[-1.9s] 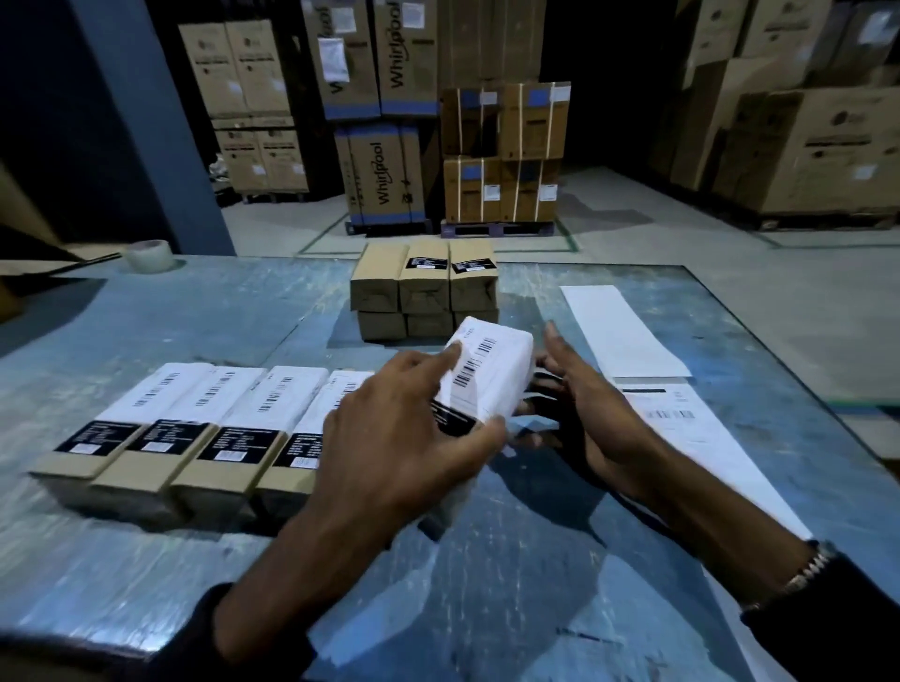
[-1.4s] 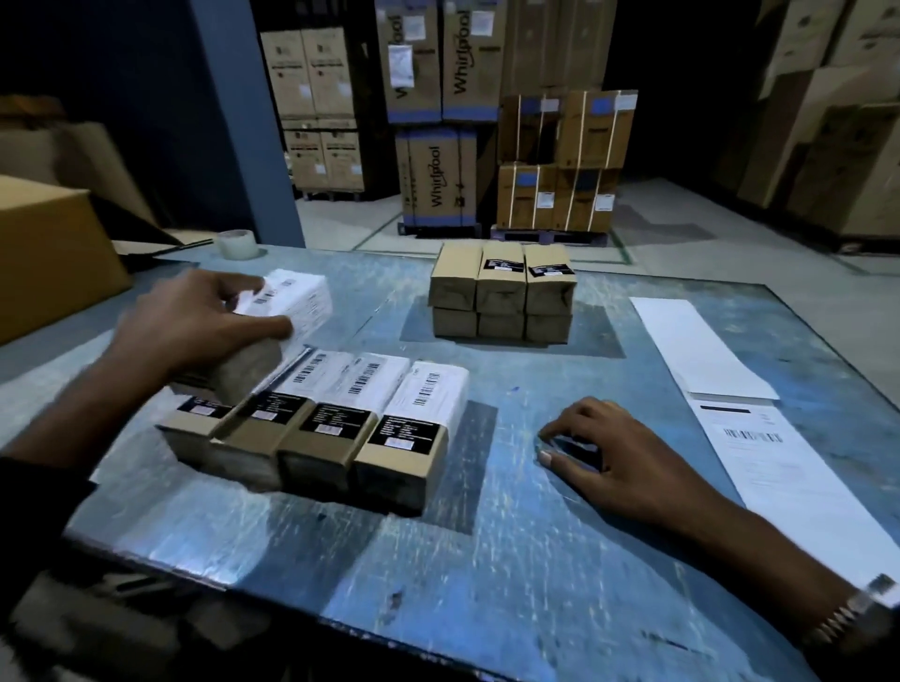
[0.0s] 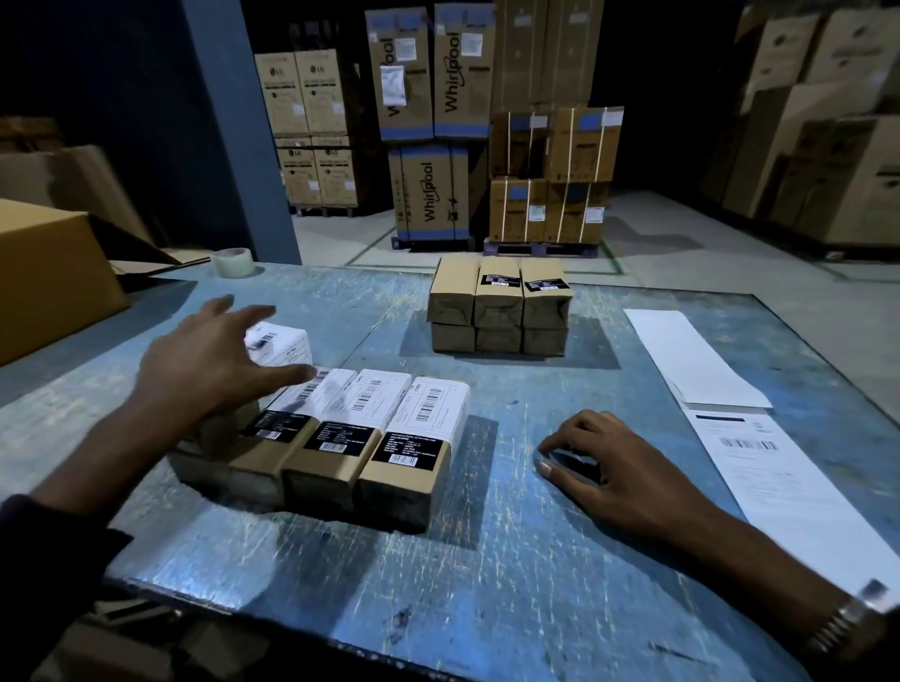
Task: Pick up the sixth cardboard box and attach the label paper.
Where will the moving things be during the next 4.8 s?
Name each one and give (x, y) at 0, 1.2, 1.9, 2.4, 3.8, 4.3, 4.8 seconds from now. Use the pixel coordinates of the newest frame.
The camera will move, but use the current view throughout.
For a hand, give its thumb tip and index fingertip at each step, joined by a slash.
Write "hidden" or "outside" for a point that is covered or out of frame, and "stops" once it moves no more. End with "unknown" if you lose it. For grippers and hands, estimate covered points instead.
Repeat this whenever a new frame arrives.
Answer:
cardboard box with white label: (250, 377) (277, 376) (277, 376) (277, 376) hidden hidden hidden
cardboard box with black sticker: (454, 288) (460, 289) (648, 423) (608, 456) (584, 461) stops
white barcode shipping label: (758, 460) (758, 460) (758, 460) (758, 460) (796, 462) (791, 473) (795, 474)
long white label backing strip: (752, 450) (752, 450) (752, 450) (752, 450) (894, 555) outside outside
left hand: (330, 371)/(280, 306) (477, 320)/(457, 261) (632, 395)/(598, 387) (631, 488)/(598, 408) (820, 538)/(811, 500) (824, 550)/(832, 524) (825, 550)/(825, 522)
right hand: (542, 462)/(542, 455) (594, 402)/(596, 409) (683, 354)/(666, 386) (738, 415)/(741, 414) (839, 522)/(816, 477) (826, 507)/(819, 495) (829, 511)/(823, 501)

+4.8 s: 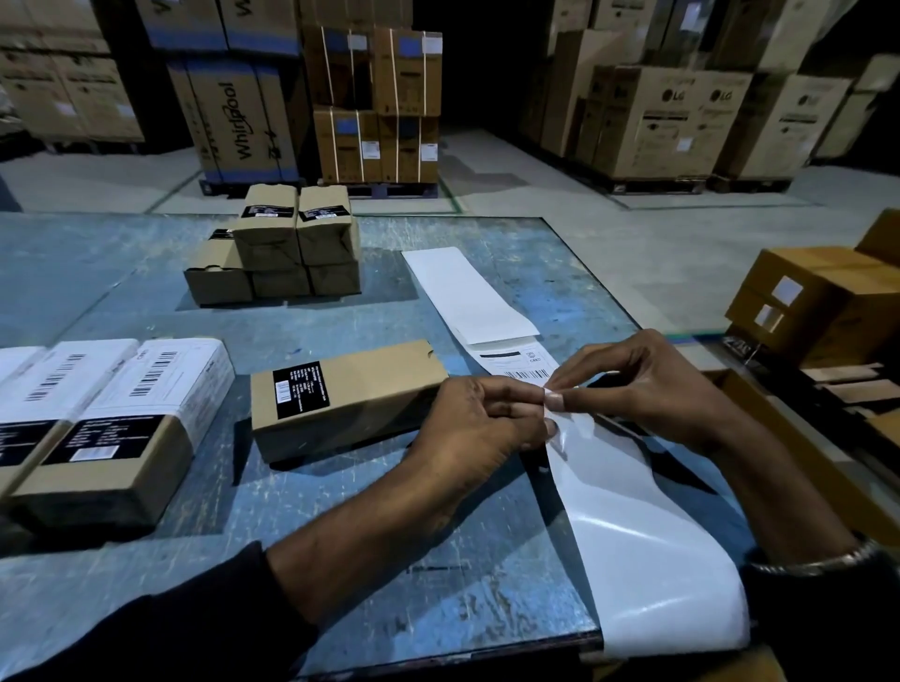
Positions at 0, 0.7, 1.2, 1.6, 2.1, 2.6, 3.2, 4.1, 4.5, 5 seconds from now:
white barcode shipping label: (532, 371) (522, 372) (516, 372) (523, 376) (530, 367) (534, 387) (580, 397) (610, 350) (598, 301) (571, 248)
long white label backing strip: (584, 443) (579, 445) (577, 445) (581, 448) (579, 437) (573, 447) (585, 455) (578, 434) (572, 425) (559, 416)
left hand: (552, 433)/(554, 408) (547, 431)/(552, 411) (549, 432)/(543, 413) (544, 441)/(544, 419) (551, 445)/(546, 409) (535, 423)/(509, 399) (579, 407)/(544, 364) (609, 474)/(486, 330) (614, 477)/(499, 334) (609, 403)/(516, 305)
right hand: (558, 397)/(555, 390) (558, 382)/(556, 391) (557, 405)/(548, 392) (556, 407)/(551, 398) (571, 367)/(564, 367) (563, 393)/(563, 400) (574, 364)/(570, 368) (625, 296)/(623, 302) (625, 236)/(627, 241) (594, 205)/(587, 212)

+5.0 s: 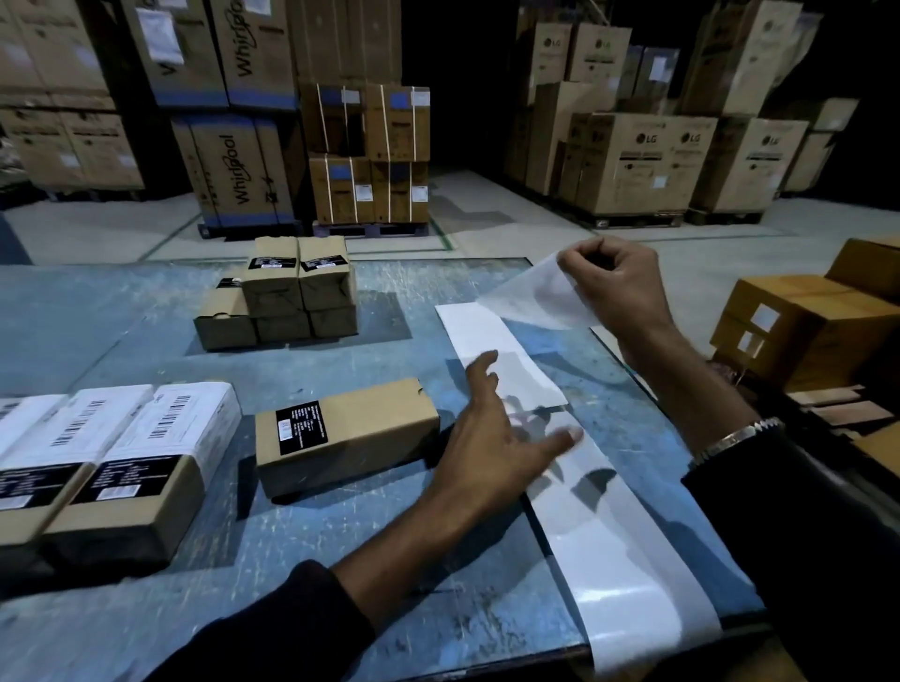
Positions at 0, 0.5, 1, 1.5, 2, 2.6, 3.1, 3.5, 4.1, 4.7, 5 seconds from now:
white barcode shipping label: (543, 297) (357, 305) (342, 361) (351, 371) (376, 418) (382, 426) (382, 428) (383, 429) (383, 422) (384, 428) (386, 429)
left hand: (585, 432)/(500, 345) (337, 306)/(330, 296) (313, 307)/(300, 276) (327, 321)/(318, 289) (367, 363)/(363, 320) (375, 372)/(371, 334) (373, 378)/(366, 338) (376, 378)/(367, 339) (365, 373)/(363, 330) stops
right hand: (565, 255)/(559, 261) (411, 294)/(410, 293) (434, 341)/(418, 330) (433, 392)/(444, 407) (440, 464)/(467, 470) (448, 482)/(463, 482) (447, 478)/(463, 482) (450, 479)/(462, 480) (451, 478)/(464, 478) (448, 469)/(460, 480) (450, 479)/(460, 478)

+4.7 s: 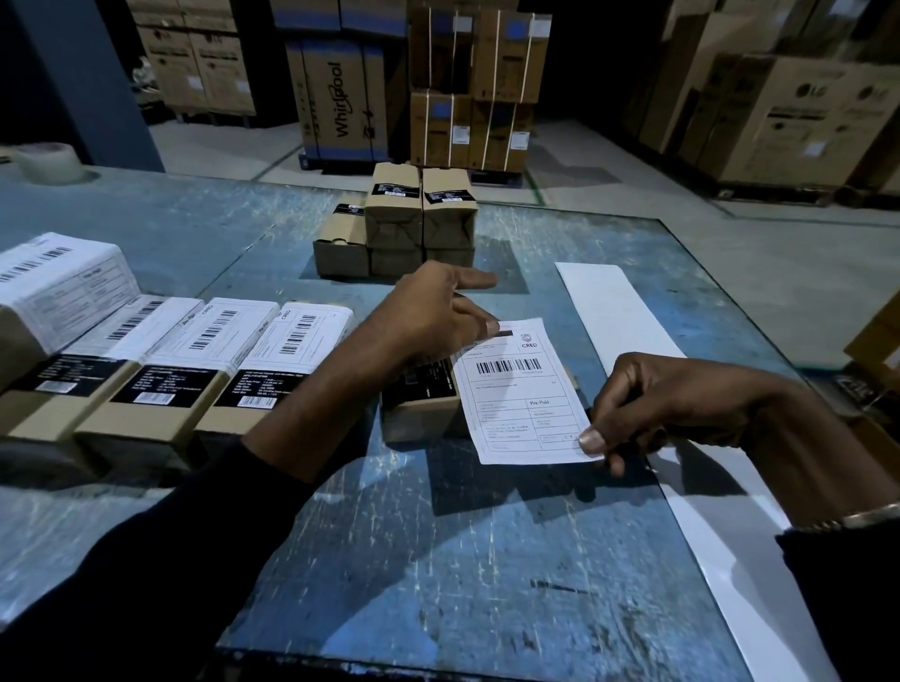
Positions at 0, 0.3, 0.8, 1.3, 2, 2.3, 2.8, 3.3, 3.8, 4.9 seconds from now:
cardboard box with black sticker: (454, 401) (454, 401) (457, 390) (453, 391) (460, 408) (466, 408) (468, 411) (471, 413) (471, 414) (496, 376)
white barcode shipping label: (522, 392) (522, 394) (528, 390) (506, 386) (504, 357) (501, 390) (497, 396) (508, 396) (503, 388) (537, 369)
left hand: (496, 330)/(494, 275) (495, 332)/(496, 279) (479, 365)/(471, 317) (445, 384)/(436, 322) (460, 460)/(432, 380) (483, 468)/(433, 392) (480, 467)/(433, 397) (480, 470)/(430, 402) (481, 471)/(432, 399) (480, 440)/(438, 336)
right hand: (590, 454)/(600, 468) (590, 465)/(597, 465) (586, 302)/(581, 326) (468, 409)/(444, 341) (451, 423)/(414, 355) (511, 348)/(496, 307) (486, 366)/(467, 318) (464, 353)/(502, 314) (431, 368)/(485, 305) (534, 308)/(514, 327)

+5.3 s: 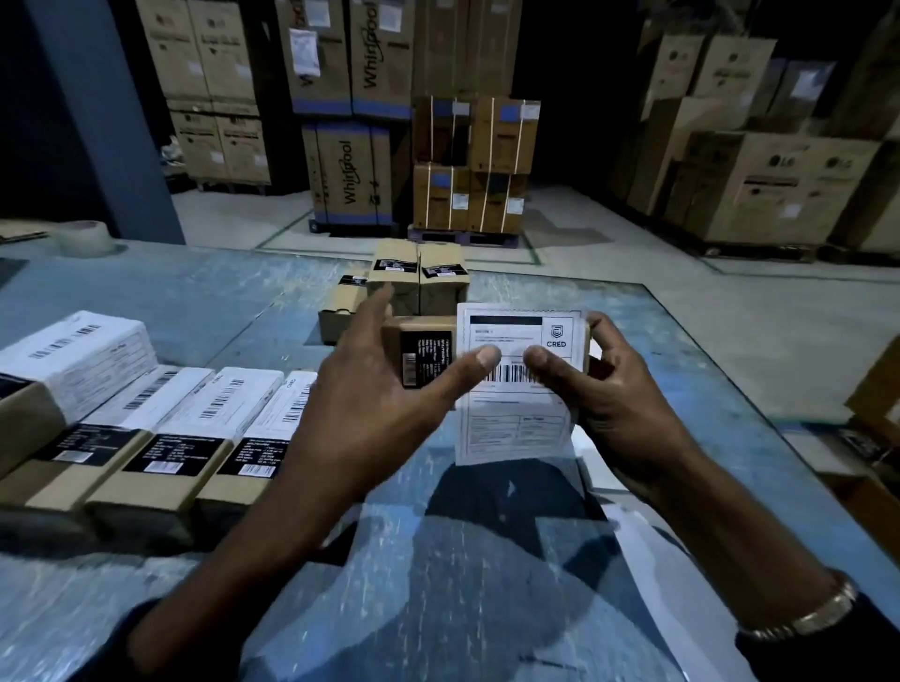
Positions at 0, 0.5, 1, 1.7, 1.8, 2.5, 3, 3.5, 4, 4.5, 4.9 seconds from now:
cardboard box with black sticker: (485, 359) (490, 350) (494, 364) (487, 372) (488, 374) (480, 373) (524, 334) (533, 389) (526, 408) (519, 451) (519, 453)
white barcode shipping label: (519, 382) (522, 380) (527, 390) (522, 400) (522, 398) (517, 401) (557, 372) (555, 414) (557, 416) (556, 431) (551, 434)
left hand: (499, 351)/(399, 271) (496, 339)/(405, 278) (484, 349)/(416, 311) (455, 339)/(415, 316) (450, 332)/(419, 318) (472, 337)/(412, 319) (471, 322)/(414, 281) (468, 439)/(507, 344) (471, 449)/(503, 373) (482, 504)/(509, 422) (490, 486)/(511, 417)
right hand: (531, 361)/(543, 326) (536, 353)/(565, 327) (542, 334)/(557, 297) (589, 317)/(574, 286) (595, 300)/(552, 286) (565, 323)/(553, 289) (589, 321)/(571, 327) (578, 359)/(555, 362) (581, 371)/(552, 394) (542, 398)/(533, 429) (544, 408)/(547, 438)

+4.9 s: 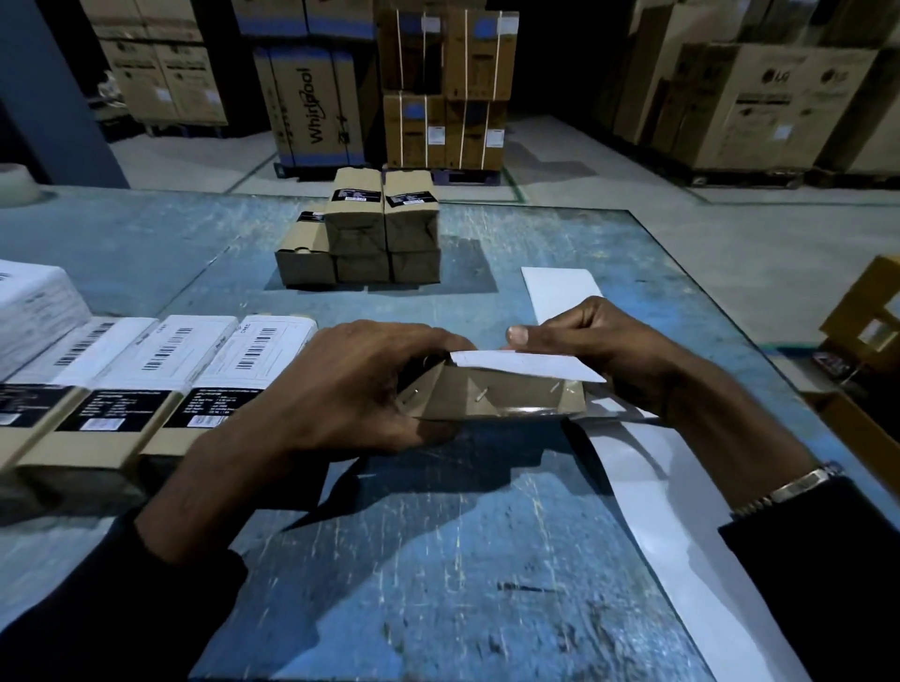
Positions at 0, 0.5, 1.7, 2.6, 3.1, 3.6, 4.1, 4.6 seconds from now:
cardboard box with black sticker: (492, 387) (485, 385) (483, 381) stops
white barcode shipping label: (526, 364) (516, 382) (507, 355) (507, 350) (513, 350) (508, 347) stops
left hand: (460, 422)/(482, 349) (454, 420)/(484, 322) (461, 396)/(481, 339) (483, 377)/(483, 344) (474, 361)/(482, 341) (474, 370)/(475, 338) (461, 379)/(480, 338) (430, 376)/(480, 334)
right hand: (518, 337)/(522, 370) (520, 344)/(513, 361) (507, 376)/(497, 367) (507, 373)/(491, 345) (531, 405)/(495, 345) (509, 378)/(492, 336) (532, 399)/(491, 337) (550, 386)/(511, 330)

